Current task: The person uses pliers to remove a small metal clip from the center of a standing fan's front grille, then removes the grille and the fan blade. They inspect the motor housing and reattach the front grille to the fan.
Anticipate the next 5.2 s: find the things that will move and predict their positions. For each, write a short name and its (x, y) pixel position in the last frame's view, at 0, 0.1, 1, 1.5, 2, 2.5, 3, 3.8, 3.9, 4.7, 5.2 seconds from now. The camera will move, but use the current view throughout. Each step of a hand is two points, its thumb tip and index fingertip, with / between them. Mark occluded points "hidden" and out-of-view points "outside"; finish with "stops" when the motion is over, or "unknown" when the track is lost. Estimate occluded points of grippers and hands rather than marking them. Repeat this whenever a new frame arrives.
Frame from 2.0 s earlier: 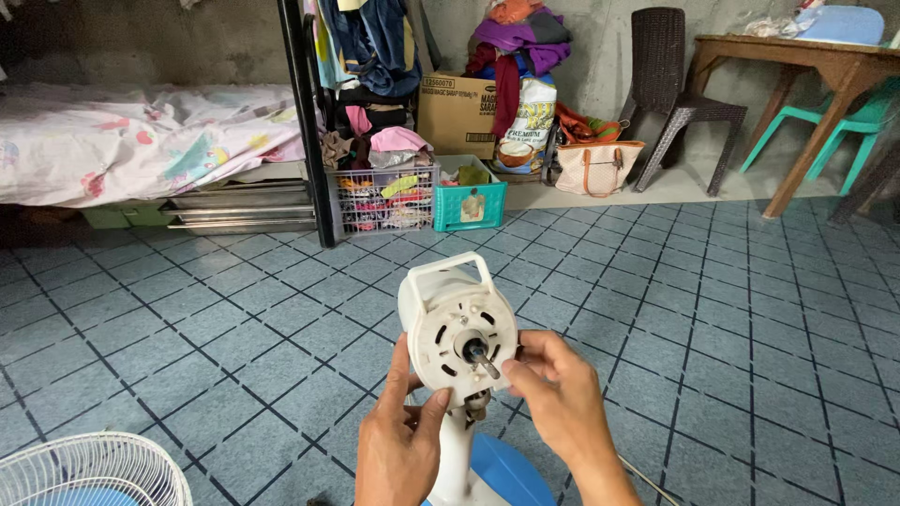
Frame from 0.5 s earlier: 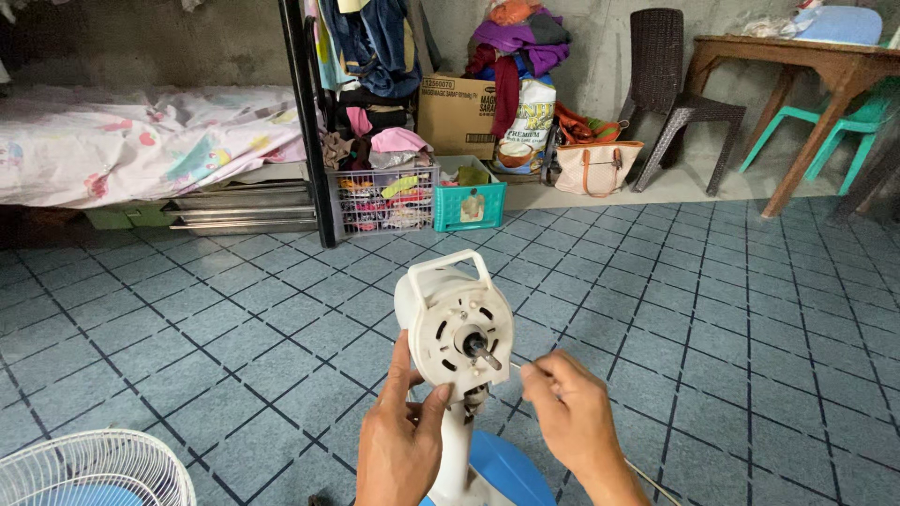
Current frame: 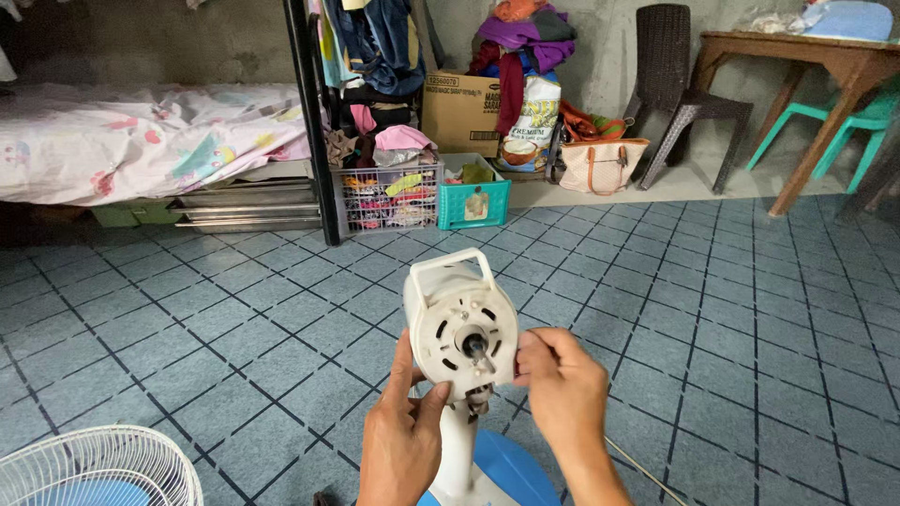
white and blue fan body with motor housing: (461, 379) (462, 382) (448, 378) (453, 381) (450, 382) (459, 371) (477, 363) (486, 365) (486, 367) (478, 389) (470, 374)
left hand: (443, 389)/(404, 323) (443, 387)/(406, 322) (395, 285)/(397, 285) (414, 290)/(382, 288) (428, 399)/(378, 362) (472, 419)/(457, 375) (463, 395)/(465, 345) (483, 262)/(490, 256) (483, 269)/(486, 257) (460, 311)/(449, 276) (427, 343)/(428, 325)
right hand: (519, 341)/(522, 333) (523, 345)/(527, 326) (462, 271)/(442, 271) (472, 269)/(446, 269) (439, 263)/(430, 279) (476, 264)/(462, 265) (501, 258)/(484, 257) (508, 268)/(491, 263) (509, 273)/(494, 267) (515, 329)/(511, 281) (525, 363)/(520, 321)

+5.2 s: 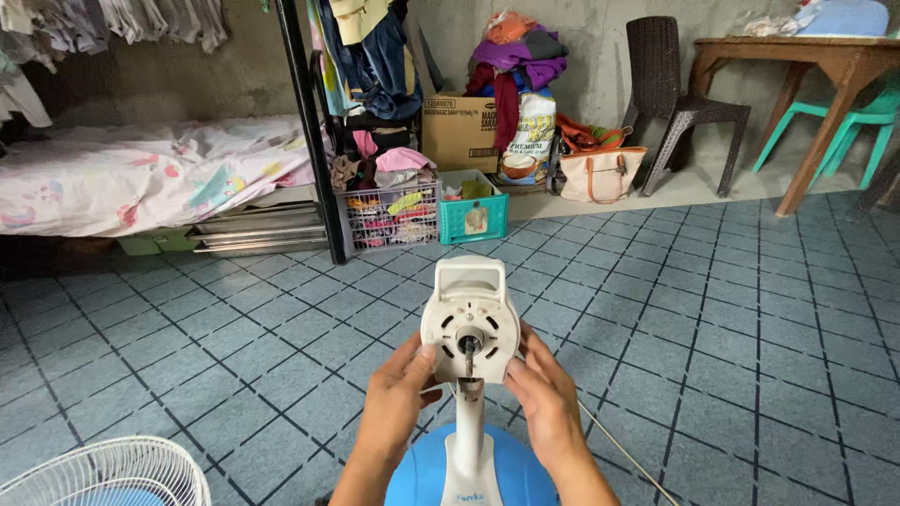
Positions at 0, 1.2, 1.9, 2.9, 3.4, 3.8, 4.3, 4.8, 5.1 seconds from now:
white and blue fan body with motor housing: (470, 377) (475, 378) (457, 383) (469, 384) (470, 392) (455, 392) (455, 388) (460, 385) (466, 376)
left hand: (428, 348)/(431, 333) (454, 381)/(444, 365) (473, 403)/(466, 384) (471, 279)/(480, 291) (468, 340)/(469, 314) (451, 290)/(462, 286) (458, 275)/(469, 284) (452, 282)/(459, 280) (448, 337)/(438, 306)
right hand: (519, 364)/(516, 326) (499, 299)/(495, 277) (493, 411)/(486, 385) (499, 284)/(490, 276) (502, 346)/(499, 320) (501, 409)/(496, 398) (480, 404)/(489, 378) (467, 405)/(473, 383) (465, 403)/(480, 388)

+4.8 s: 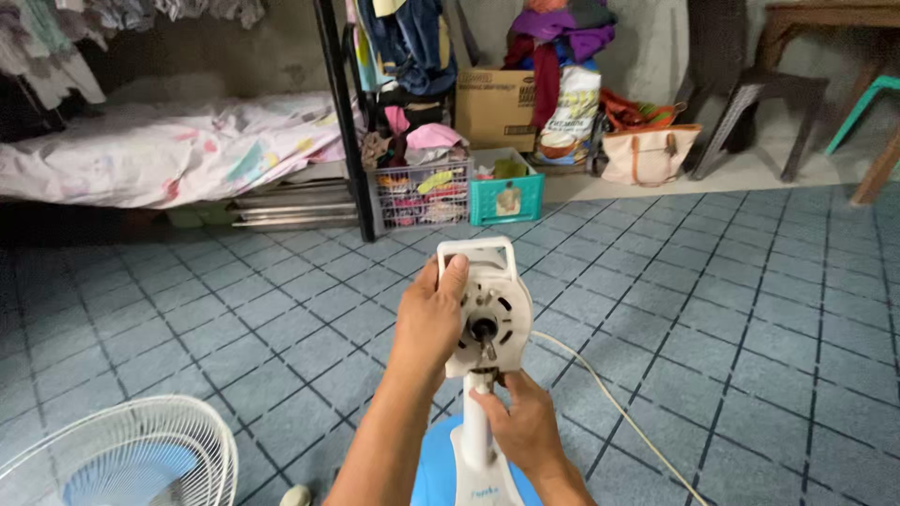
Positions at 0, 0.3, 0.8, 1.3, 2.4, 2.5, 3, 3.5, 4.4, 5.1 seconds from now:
white wire fan grille with slotted hub: (110, 481) (110, 481) (110, 481) (110, 481) outside outside outside (182, 351) (426, 307) (451, 323)
left hand: (461, 259)/(472, 258) (454, 319)/(446, 284) (431, 342)/(428, 311) (204, 484)/(195, 453) outside outside outside outside/(100, 468) (263, 411)/(235, 353) (275, 425)/(245, 355)
right hand: (477, 391)/(486, 368) (476, 389)/(494, 373) (459, 393)/(469, 387) outside/(211, 479) outside outside (253, 438)/(274, 363) (365, 407)/(387, 335) (668, 361)/(678, 335) (670, 391)/(682, 369)

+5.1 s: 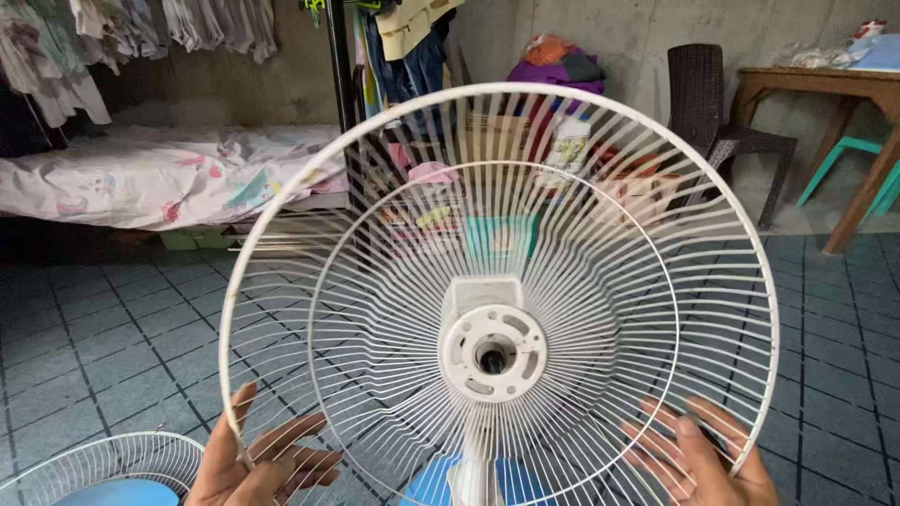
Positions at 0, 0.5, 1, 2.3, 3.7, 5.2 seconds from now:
left hand: (277, 462)/(248, 384) (272, 429)/(275, 390) (279, 427)/(285, 403) (283, 409)/(299, 393) stops
right hand: (689, 426)/(697, 403) (663, 425)/(658, 423) (659, 437)/(653, 418) (656, 446)/(658, 444) (665, 443)/(660, 440) (658, 446)/(654, 442)

